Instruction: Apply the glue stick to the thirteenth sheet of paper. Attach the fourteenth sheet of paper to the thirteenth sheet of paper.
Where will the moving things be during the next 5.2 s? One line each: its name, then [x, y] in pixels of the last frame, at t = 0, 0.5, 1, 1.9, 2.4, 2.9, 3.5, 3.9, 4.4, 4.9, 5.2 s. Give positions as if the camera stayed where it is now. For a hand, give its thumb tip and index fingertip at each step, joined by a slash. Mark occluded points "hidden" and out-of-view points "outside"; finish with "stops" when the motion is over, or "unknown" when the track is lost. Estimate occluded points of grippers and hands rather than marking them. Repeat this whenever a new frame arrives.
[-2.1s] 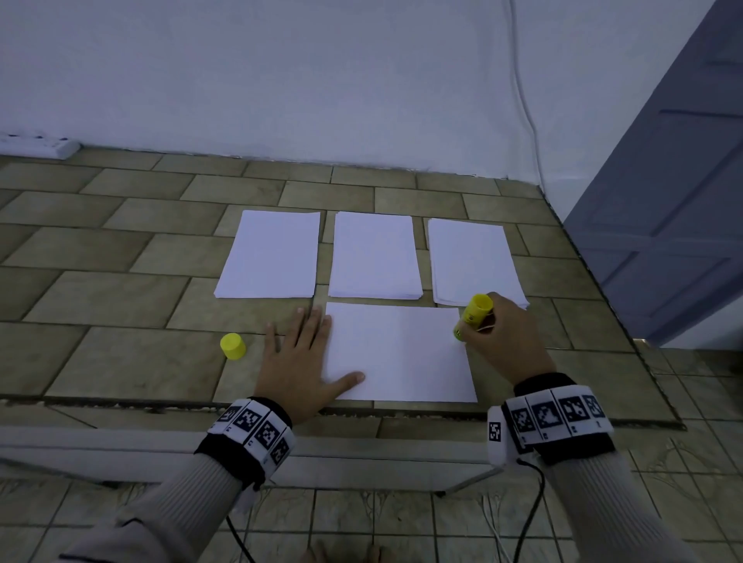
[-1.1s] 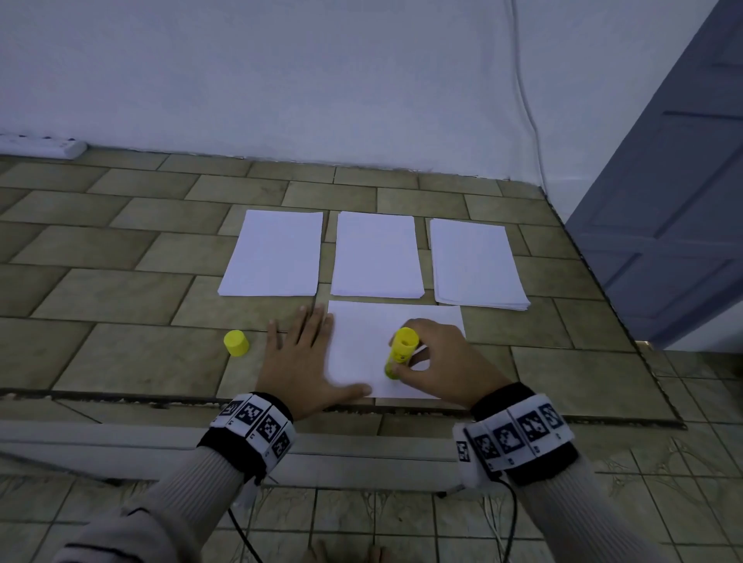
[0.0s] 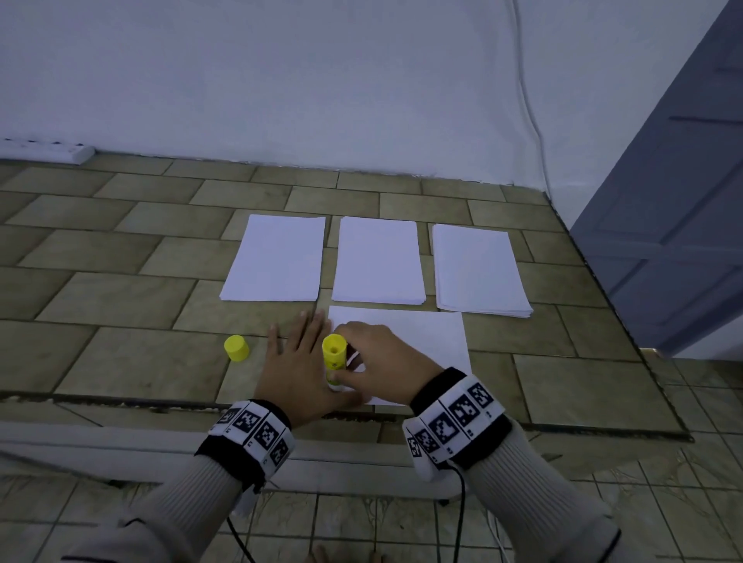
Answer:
yellow glue stick: [334, 356] [344, 290] [401, 348] [403, 294] [469, 367] [460, 300] [486, 337] [528, 309] [537, 305] stops
left hand: [366, 390]/[337, 324] [369, 392]/[327, 316] [368, 391]/[328, 316] [368, 390]/[328, 317] [369, 391]/[328, 319] [368, 390]/[328, 317] [369, 390]/[329, 317] [364, 384]/[328, 317] [364, 376]/[327, 316] stops
right hand: [331, 376]/[330, 352] [345, 305]/[352, 295] [395, 362]/[400, 352] [401, 301]/[409, 299] [461, 380]/[458, 365] [455, 308]/[462, 302] [478, 336]/[498, 340] [516, 318]/[537, 307] [488, 343]/[497, 353] [444, 299]/[474, 288] [455, 296]/[474, 292]

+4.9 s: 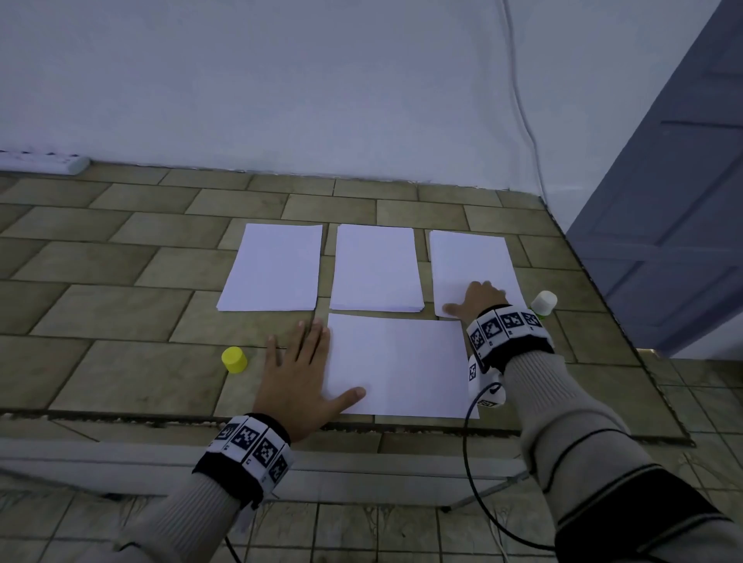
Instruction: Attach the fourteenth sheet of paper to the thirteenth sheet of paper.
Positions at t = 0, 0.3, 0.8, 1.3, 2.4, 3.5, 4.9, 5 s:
white paper sheet: [475, 272] [474, 271] [404, 252] [391, 323] [396, 363] [398, 364] stops
left hand: [361, 385]/[325, 325] [362, 385]/[326, 327] [317, 308]/[315, 299] [316, 343]/[334, 322] [337, 367]/[342, 349] [339, 373]/[340, 354] [358, 352]/[339, 325] [358, 352]/[339, 324]
right hand: [443, 306]/[472, 294] [453, 302]/[472, 298] [430, 299]/[432, 269] [440, 362]/[429, 326] [455, 378]/[452, 354] [459, 383]/[458, 359] [349, 364]/[358, 327] [358, 361]/[370, 327]

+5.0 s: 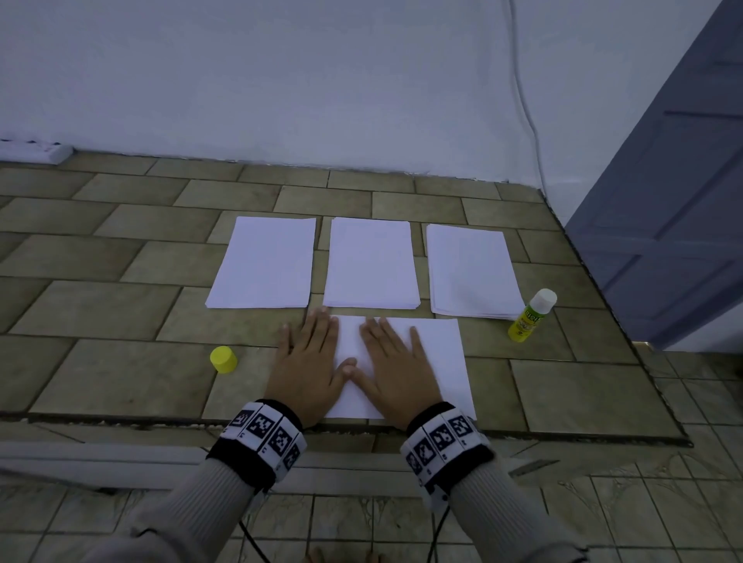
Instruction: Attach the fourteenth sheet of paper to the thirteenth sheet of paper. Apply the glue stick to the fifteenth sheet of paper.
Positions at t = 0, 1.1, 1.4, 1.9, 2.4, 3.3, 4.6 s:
white paper sheet: [395, 367] [395, 367] [395, 367] [394, 375] [399, 377] [413, 283] [371, 260]
left hand: [352, 351]/[333, 322] [351, 352]/[333, 319] [354, 353]/[332, 322] [360, 369]/[333, 318] [362, 369]/[335, 319] [361, 363]/[325, 311] [361, 361]/[337, 319]
right hand: [351, 361]/[364, 325] [434, 360]/[443, 325] [433, 357]/[436, 321] [431, 346]/[435, 329] [427, 341]/[436, 323] [471, 261]/[464, 253] [418, 259]/[425, 248]

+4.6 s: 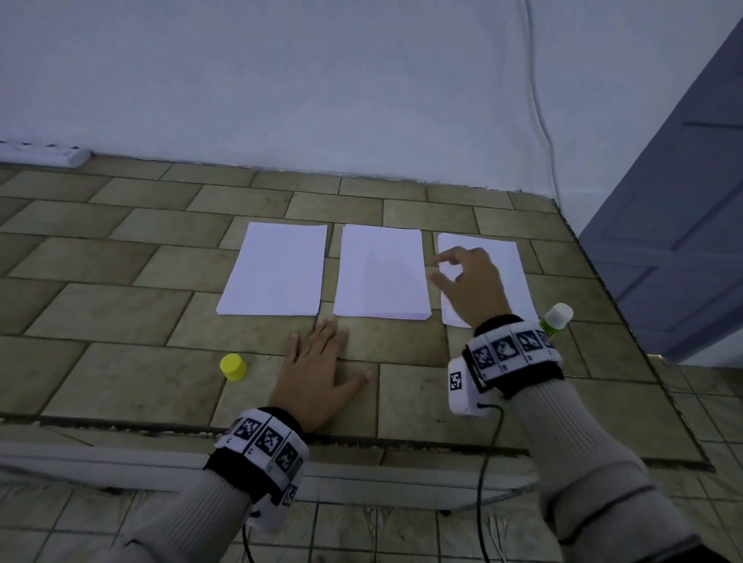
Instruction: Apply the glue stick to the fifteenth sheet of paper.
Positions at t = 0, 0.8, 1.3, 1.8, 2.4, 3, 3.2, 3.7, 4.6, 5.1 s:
yellow glue stick: [551, 324] [538, 326] [534, 326] [533, 327] [531, 326] [425, 313] [387, 311] [345, 310] [480, 315] [365, 343]
white paper sheet: [276, 268] [278, 265] [293, 255] [401, 364] [396, 371] [395, 385] stops
left hand: [371, 373]/[347, 328] [313, 305]/[278, 291] [307, 269]/[285, 255] [345, 390]/[370, 356] [355, 379]/[356, 343] [364, 395]/[342, 340] [359, 399]/[344, 343] [362, 400]/[344, 346] [361, 408]/[342, 345] [364, 409]/[335, 339]
right hand: [430, 270]/[437, 258] [517, 325]/[541, 325] [515, 328]/[537, 322] [515, 333]/[535, 319] [517, 334]/[534, 314] [419, 324]/[419, 303] [381, 321]/[395, 302] [335, 321]/[346, 310] [472, 322]/[482, 323] [356, 353]/[364, 351]

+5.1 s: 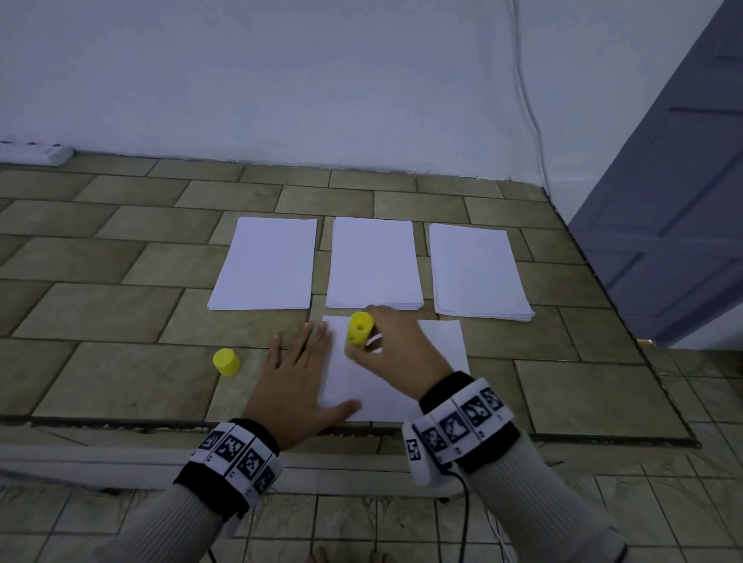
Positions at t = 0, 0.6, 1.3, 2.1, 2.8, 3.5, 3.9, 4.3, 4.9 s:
yellow glue stick: [358, 333] [413, 334] [370, 361] [407, 378] [417, 363] [334, 338] [352, 304] [400, 375] [398, 321]
right hand: [349, 343]/[356, 342] [407, 338]/[418, 341] [359, 373]/[367, 364] [397, 388]/[401, 379] [402, 374]/[407, 361] [331, 352]/[336, 340] [353, 318]/[358, 309] [393, 385]/[389, 370] [396, 332]/[404, 329]

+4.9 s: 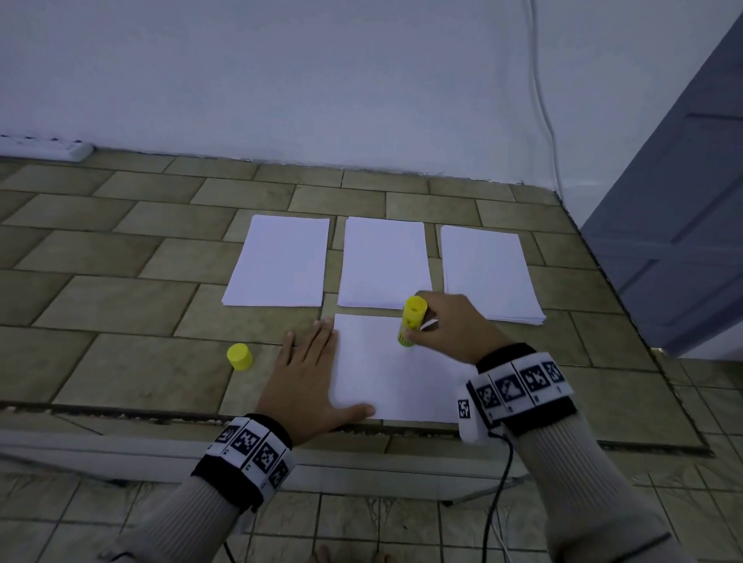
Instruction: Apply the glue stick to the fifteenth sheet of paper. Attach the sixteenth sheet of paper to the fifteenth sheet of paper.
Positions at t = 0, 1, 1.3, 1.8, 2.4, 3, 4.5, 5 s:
yellow glue stick: [411, 320] [483, 367] [473, 313] [498, 343] [557, 325] [565, 321] stops
white paper sheet: [489, 272] [489, 272] [489, 272] [489, 272] [489, 272] [489, 267] [420, 268] [399, 329]
left hand: [373, 405]/[334, 327] [372, 407]/[334, 328] [372, 407]/[334, 327] [371, 407]/[334, 328] [370, 402]/[333, 329] [366, 396]/[332, 329] [322, 305]/[331, 290] [337, 340]/[351, 321]
right hand: [408, 332]/[415, 329] [473, 381]/[463, 358] [467, 325]/[461, 311] [492, 352]/[499, 337] [543, 335]/[572, 322] [471, 307]/[474, 310] [453, 317]/[452, 292] [458, 370]/[446, 334]

